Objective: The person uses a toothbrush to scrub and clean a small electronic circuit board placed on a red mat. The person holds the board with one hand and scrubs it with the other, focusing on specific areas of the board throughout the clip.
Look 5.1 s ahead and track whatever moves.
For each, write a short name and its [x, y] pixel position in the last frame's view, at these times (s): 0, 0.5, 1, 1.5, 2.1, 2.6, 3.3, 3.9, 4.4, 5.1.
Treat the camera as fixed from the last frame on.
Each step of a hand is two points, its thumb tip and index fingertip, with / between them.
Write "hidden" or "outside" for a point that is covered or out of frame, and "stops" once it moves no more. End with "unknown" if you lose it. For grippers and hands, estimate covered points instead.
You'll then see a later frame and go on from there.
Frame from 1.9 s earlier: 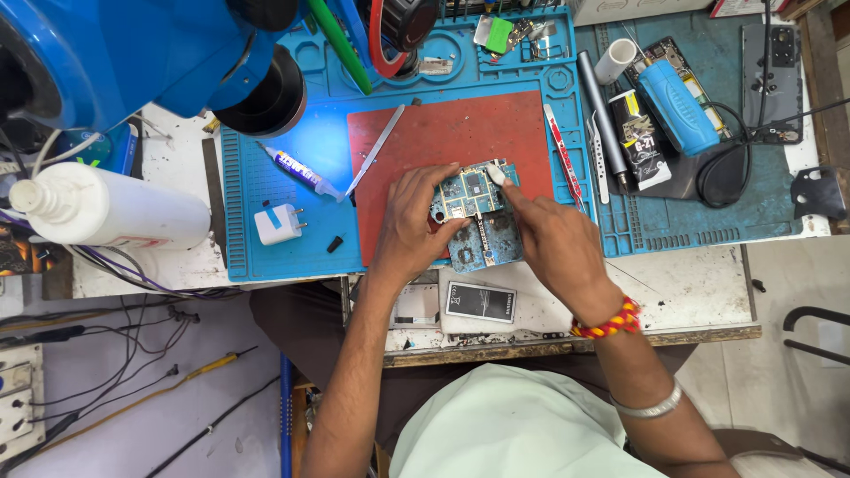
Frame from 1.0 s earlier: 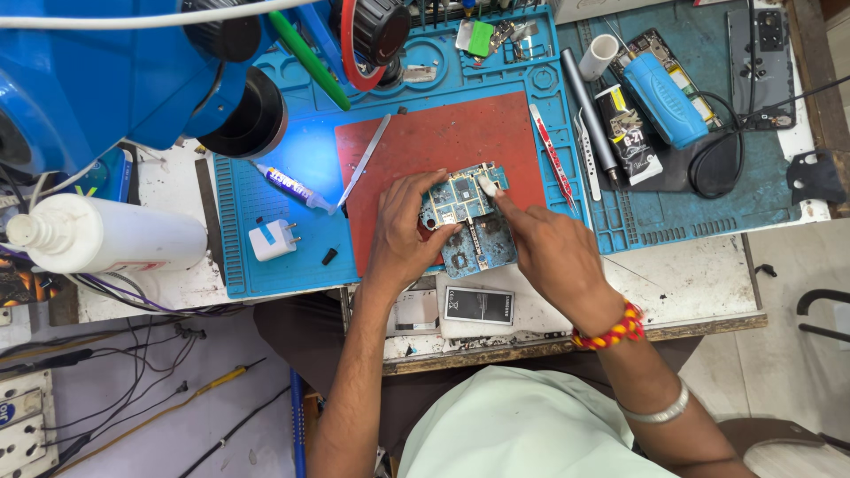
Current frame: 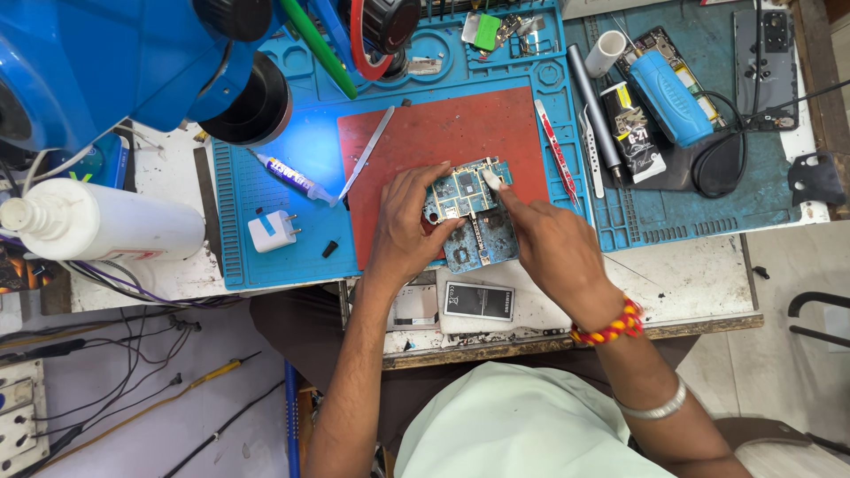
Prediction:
white toothbrush: [494, 182] [484, 171] [482, 169] [487, 175] [492, 191] [489, 185] [490, 187] [493, 190] [491, 183] [487, 174]
right hand: [519, 224]/[503, 188] [507, 213]/[490, 174] [507, 210]/[491, 173] [510, 216]/[495, 180] [523, 233]/[501, 196] [519, 224]/[499, 191] [517, 227]/[498, 191] [520, 234]/[502, 197] [515, 224]/[500, 190] [510, 215]/[493, 179]

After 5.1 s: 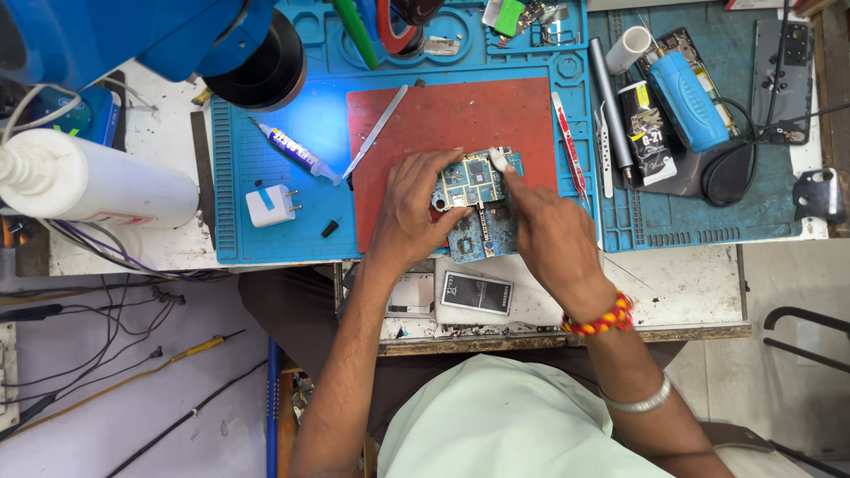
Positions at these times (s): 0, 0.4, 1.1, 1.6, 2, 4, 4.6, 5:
white toothbrush: [501, 162] [489, 168] [475, 175] [470, 183] [465, 183] [477, 171] [475, 184] [475, 186]
right hand: [520, 206]/[506, 168] [513, 214]/[497, 175] [502, 215]/[482, 179] [516, 218]/[483, 187] [524, 211]/[482, 186] [519, 199]/[490, 173] [516, 213]/[486, 188] [513, 216]/[484, 190]

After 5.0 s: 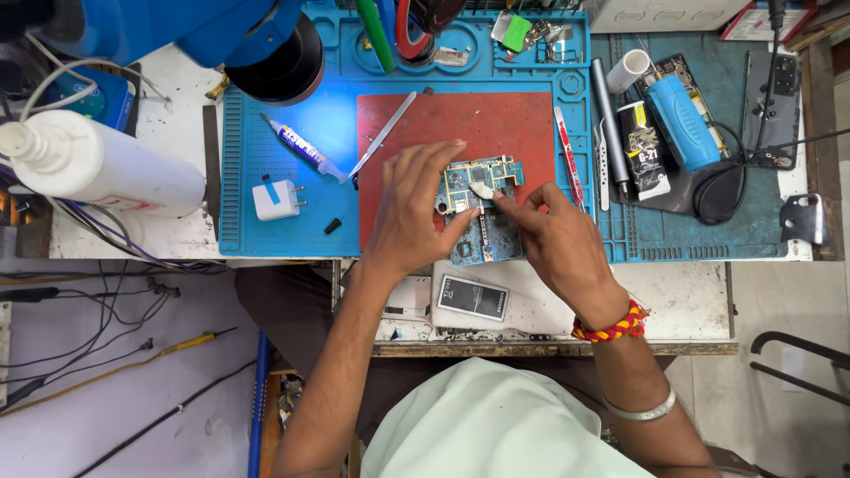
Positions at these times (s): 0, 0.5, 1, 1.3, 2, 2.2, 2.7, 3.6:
right hand: [520, 223]/[494, 195] [520, 220]/[495, 189] [508, 219]/[488, 184] [517, 234]/[499, 197] [506, 224]/[490, 187] [513, 238]/[495, 199] [508, 237]/[496, 196] [501, 221]/[492, 184]

